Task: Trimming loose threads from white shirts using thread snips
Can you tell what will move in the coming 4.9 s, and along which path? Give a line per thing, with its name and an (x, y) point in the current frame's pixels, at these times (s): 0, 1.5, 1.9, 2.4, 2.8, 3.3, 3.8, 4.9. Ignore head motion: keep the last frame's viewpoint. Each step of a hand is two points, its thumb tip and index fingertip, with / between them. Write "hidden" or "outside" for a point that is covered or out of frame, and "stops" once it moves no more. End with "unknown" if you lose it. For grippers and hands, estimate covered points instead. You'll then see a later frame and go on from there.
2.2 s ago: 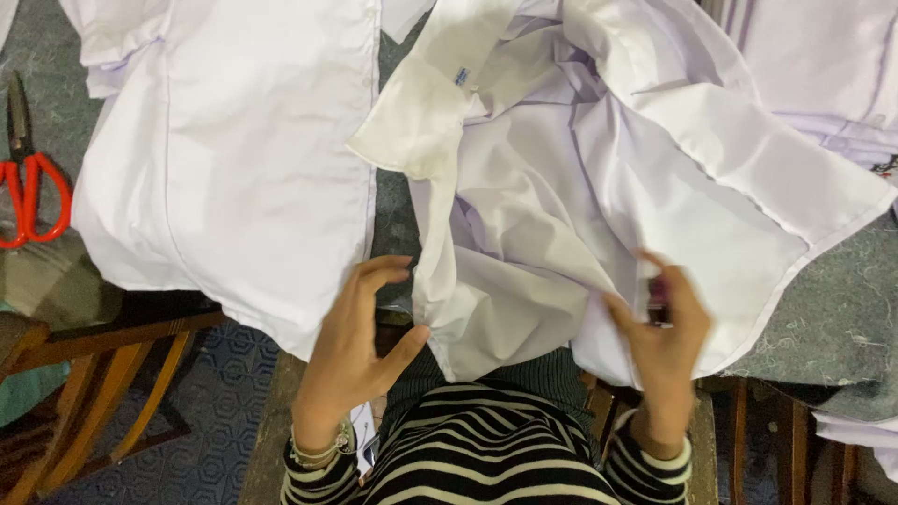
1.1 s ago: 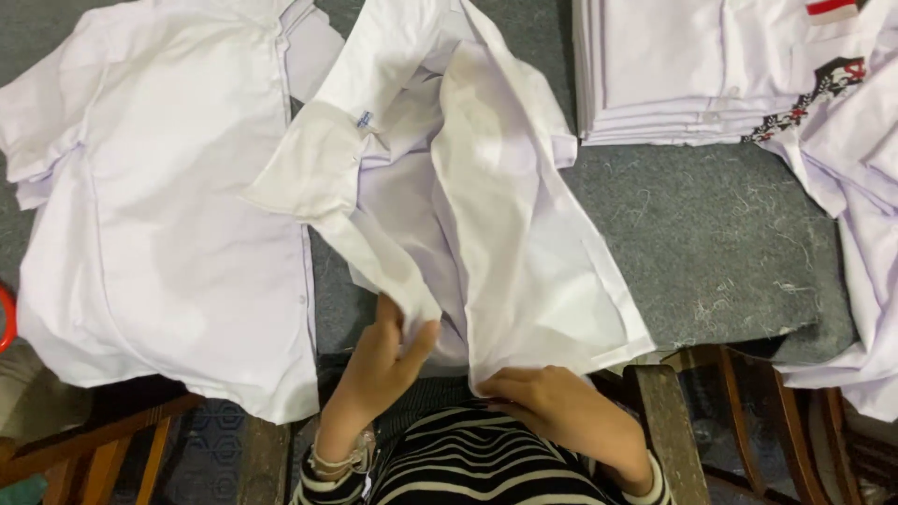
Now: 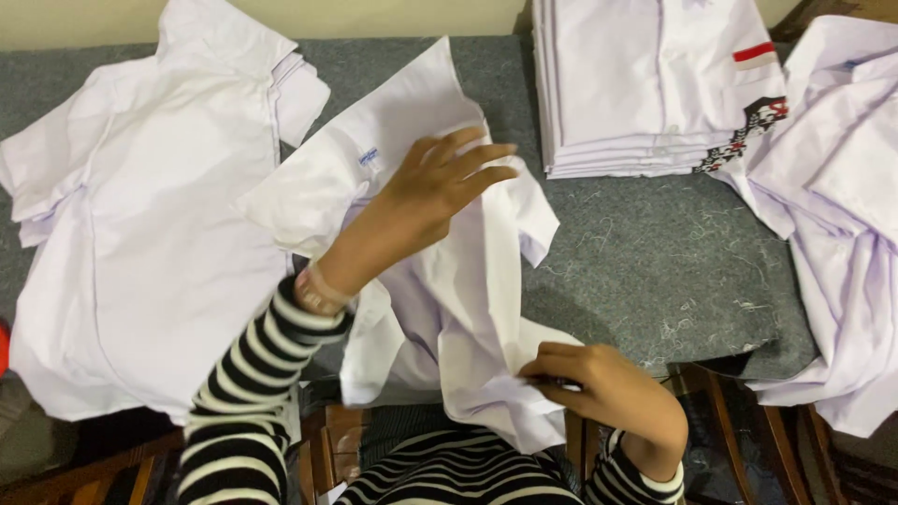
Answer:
white collared shirt: (442, 267) (457, 228) (454, 220) (464, 210) (456, 203) (459, 205) (467, 214) (469, 217)
black and magenta thread snips: (554, 382) (516, 136) (535, 136) (566, 128) (542, 133) (550, 129) (571, 120) (596, 125)
left hand: (428, 188)/(510, 174) (451, 140)/(449, 108) (446, 128)/(447, 142) (480, 116)/(489, 123) (470, 120)/(474, 131) (440, 107)/(452, 116) (375, 86)/(383, 97) (490, 103)/(494, 127)
right hand: (533, 390)/(519, 381) (473, 147)/(474, 148) (486, 148)/(494, 156) (525, 136)/(531, 137) (512, 148)/(507, 162) (502, 141)/(504, 143) (536, 127)/(533, 124) (543, 124)/(544, 127)

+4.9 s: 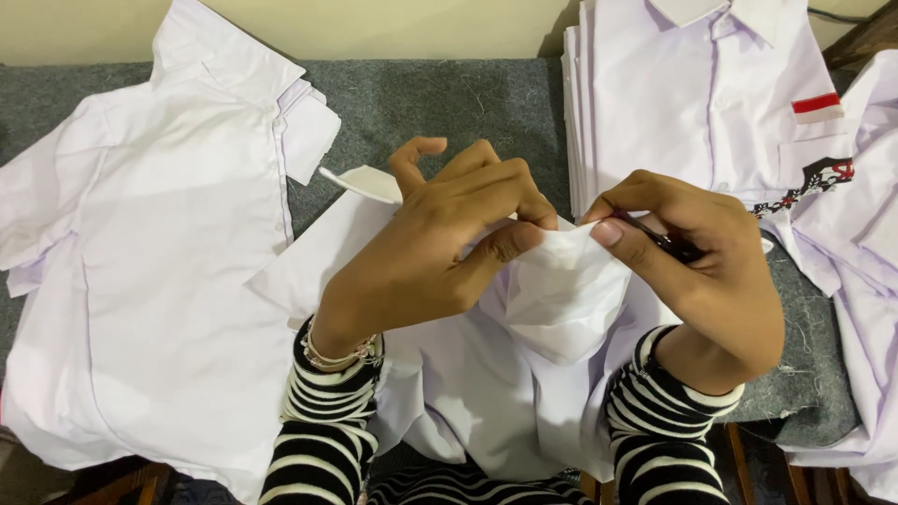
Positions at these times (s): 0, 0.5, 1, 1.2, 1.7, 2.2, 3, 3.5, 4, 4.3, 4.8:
black and magenta thread snips: (659, 237) (628, 219) (649, 258) (635, 248) (623, 256) (635, 257) (648, 263) (631, 259) (669, 266) (668, 275) (635, 252)
left hand: (541, 224)/(542, 241) (555, 266)/(560, 253) (544, 235)/(548, 229) (551, 247)/(552, 238) (550, 260)/(558, 240) (551, 263)/(559, 247) (552, 267)/(556, 245) (555, 278)/(563, 253) (552, 270)/(563, 249) (555, 265)/(569, 244) (564, 259)/(572, 154)
right hand: (595, 228)/(595, 228) (586, 222)/(581, 210) (612, 278)/(622, 205) (581, 265)/(620, 207) (587, 270)/(616, 233) (589, 269)/(644, 232) (596, 280)/(676, 243) (582, 272)/(662, 248) (625, 312)/(650, 244) (582, 248)/(598, 226) (636, 240)/(599, 220)

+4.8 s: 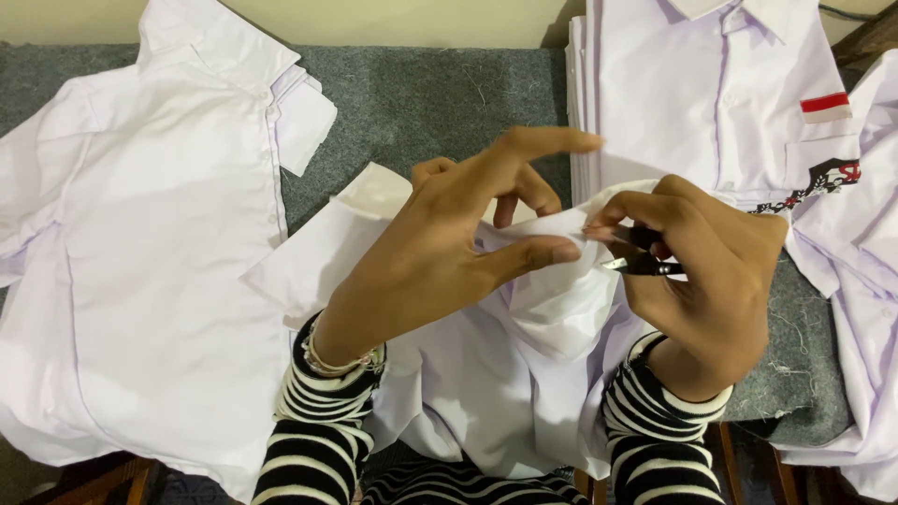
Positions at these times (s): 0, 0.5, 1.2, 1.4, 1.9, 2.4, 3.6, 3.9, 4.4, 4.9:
black and magenta thread snips: (645, 252) (688, 245) (632, 234) (628, 231) (617, 236) (650, 214) (617, 225) (630, 222) (660, 178) (629, 222)
left hand: (575, 260)/(585, 149) (571, 241)/(594, 231) (574, 235)/(576, 197) (571, 230)/(581, 196) (571, 238)/(582, 229) (562, 240)/(560, 226) (562, 233)/(557, 209) (561, 236)/(557, 207) (548, 238)/(555, 214) (553, 223)/(555, 208)
right hand: (646, 240)/(609, 218) (645, 204)/(637, 202) (609, 211)/(599, 204) (638, 223)/(606, 197) (625, 209)/(599, 202) (647, 241)/(640, 156) (580, 253)/(624, 201) (585, 241)/(633, 203) (633, 175)/(641, 127) (583, 253)/(630, 184)

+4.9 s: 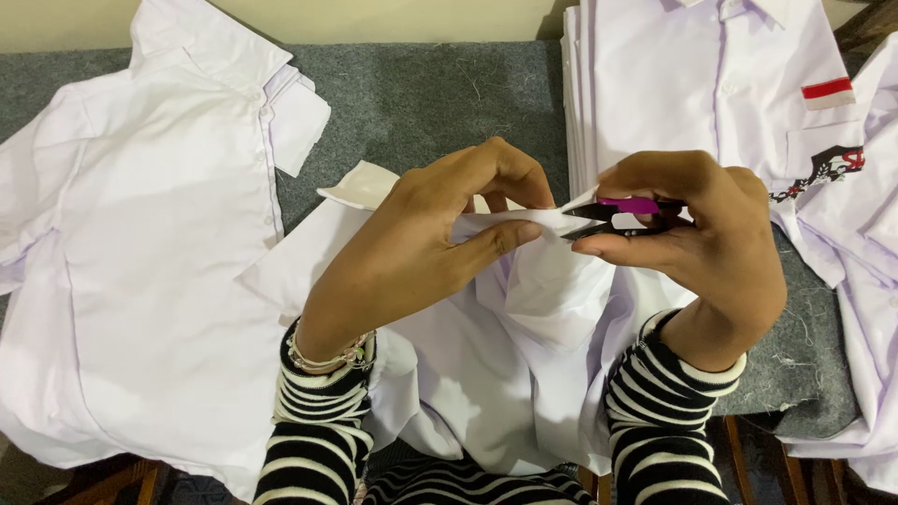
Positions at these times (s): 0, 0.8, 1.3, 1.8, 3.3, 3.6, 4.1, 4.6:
black and magenta thread snips: (624, 217) (623, 216) (633, 212) (656, 177) (665, 203) (654, 219) (632, 216) (627, 202)
left hand: (543, 222)/(546, 206) (539, 222)/(540, 199) (537, 222)/(541, 200) (527, 216)/(551, 223) (505, 216)/(507, 232) (423, 161)/(417, 202) (465, 156)/(465, 134) (552, 259)/(547, 231)
right hand: (579, 251)/(625, 179) (571, 242)/(639, 186) (581, 237)/(657, 181) (603, 178)/(647, 116) (605, 176)/(590, 183) (602, 222)/(581, 219) (569, 226)/(574, 221) (580, 212)/(566, 234)

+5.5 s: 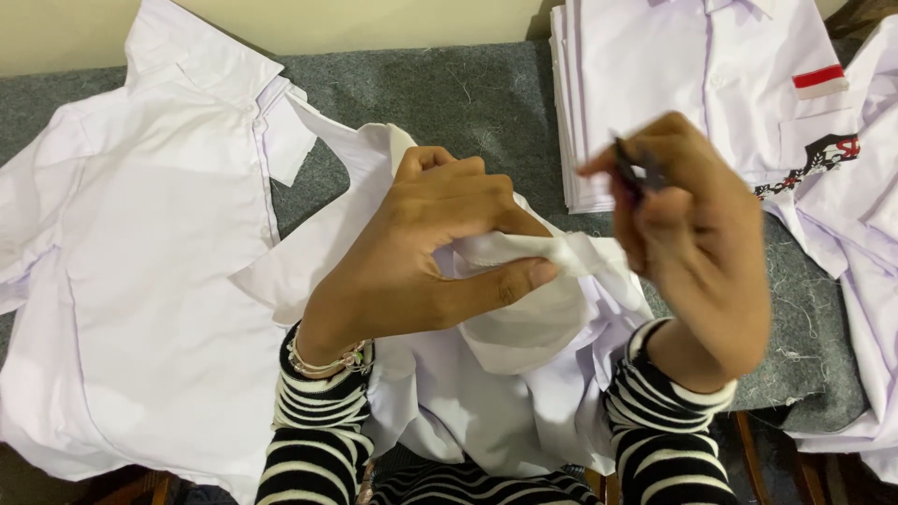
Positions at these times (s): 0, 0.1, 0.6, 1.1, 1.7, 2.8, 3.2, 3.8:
white collared shirt: (477, 323) (474, 325) (471, 326) (474, 325) (469, 322) (453, 317) (454, 317) (489, 399)
black and magenta thread snips: (638, 171) (660, 262) (613, 293) (614, 290) (597, 285) (589, 283) (570, 278) (595, 406)
left hand: (552, 278)/(543, 258) (552, 280)/(546, 267) (552, 282)/(540, 274) (554, 280)/(539, 276) (548, 257)/(531, 281) (535, 248)/(512, 270) (518, 234)/(511, 235) (584, 376)/(576, 359)
right hand: (668, 198)/(608, 164) (721, 227)/(607, 249) (620, 250)/(629, 337) (618, 247)/(624, 325) (618, 262)/(589, 299) (615, 250)/(579, 295) (586, 251)/(535, 274) (638, 386)/(553, 363)

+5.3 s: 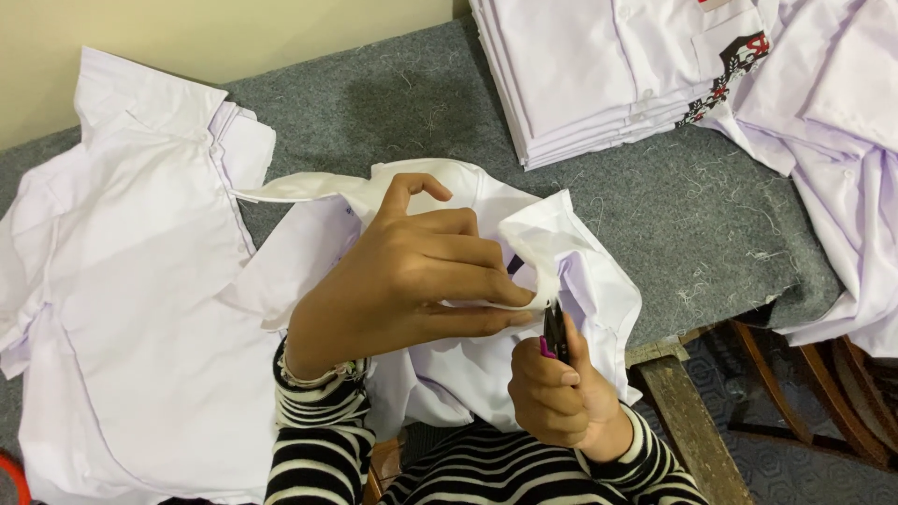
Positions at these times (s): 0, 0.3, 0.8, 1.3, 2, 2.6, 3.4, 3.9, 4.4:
white collared shirt: (463, 344) (461, 341) (458, 336) (464, 319) (460, 325) stops
black and magenta thread snips: (554, 334) (554, 339) (678, 356) (667, 287) (677, 281) (672, 279) (663, 287) (682, 262) (681, 257)
left hand: (525, 313)/(525, 306) (521, 309)/(524, 304) (528, 297)/(526, 297) (536, 259)/(534, 233) (546, 268)/(534, 262) (548, 269)/(540, 265) (522, 255)/(518, 266) (519, 277)/(544, 254) (531, 278)/(537, 260)
right hand: (565, 314)/(567, 378) (562, 316)/(568, 379) (595, 313)/(661, 337) (577, 292)/(628, 298) (583, 276)/(638, 293) (581, 277)/(634, 291) (576, 279)/(631, 293) (596, 276)/(643, 284) (599, 272)/(644, 281)

